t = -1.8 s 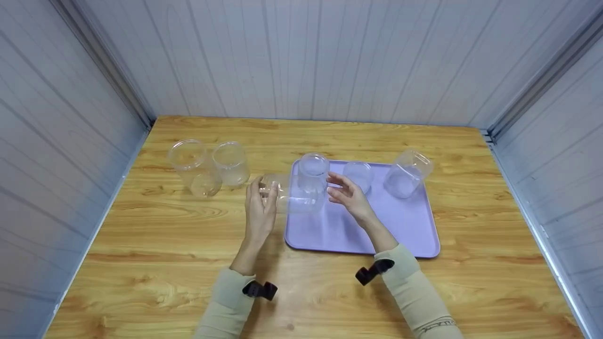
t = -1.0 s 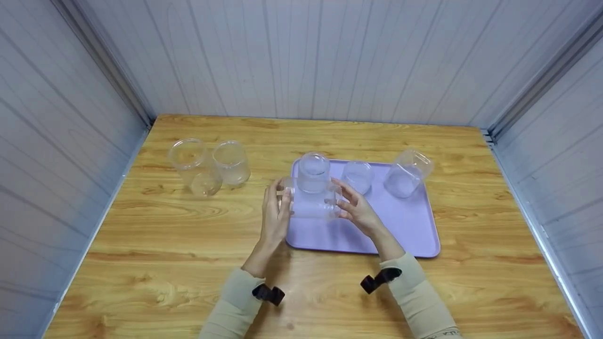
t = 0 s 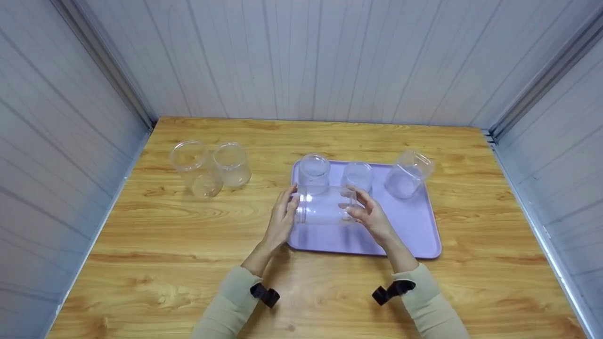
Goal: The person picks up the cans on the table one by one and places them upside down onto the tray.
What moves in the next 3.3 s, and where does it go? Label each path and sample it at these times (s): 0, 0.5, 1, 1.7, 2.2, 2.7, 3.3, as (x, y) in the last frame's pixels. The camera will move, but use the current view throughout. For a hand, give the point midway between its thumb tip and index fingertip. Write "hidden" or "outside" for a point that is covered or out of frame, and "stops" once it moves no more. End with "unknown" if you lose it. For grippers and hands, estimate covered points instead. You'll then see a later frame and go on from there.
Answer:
clear plastic can: (326, 205) (337, 209) (357, 214) (387, 217) (402, 227) (411, 226) (415, 222)
left hand: (293, 189) (281, 183) (259, 175) (226, 156) (209, 149) (196, 146) (193, 142)
right hand: (344, 194) (355, 197) (367, 199) (386, 206) (400, 212) (408, 212) (412, 209)

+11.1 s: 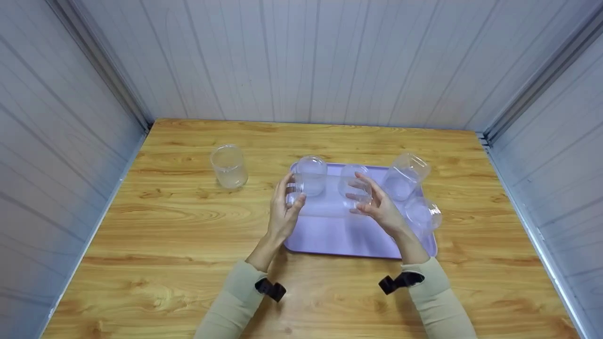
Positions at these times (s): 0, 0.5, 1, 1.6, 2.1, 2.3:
tall clear plastic can: (328, 195) (329, 195) (336, 197) (345, 203) (351, 205) (351, 210)
left hand: (297, 180) (296, 182) (288, 179) (274, 174) (254, 163) (247, 159)

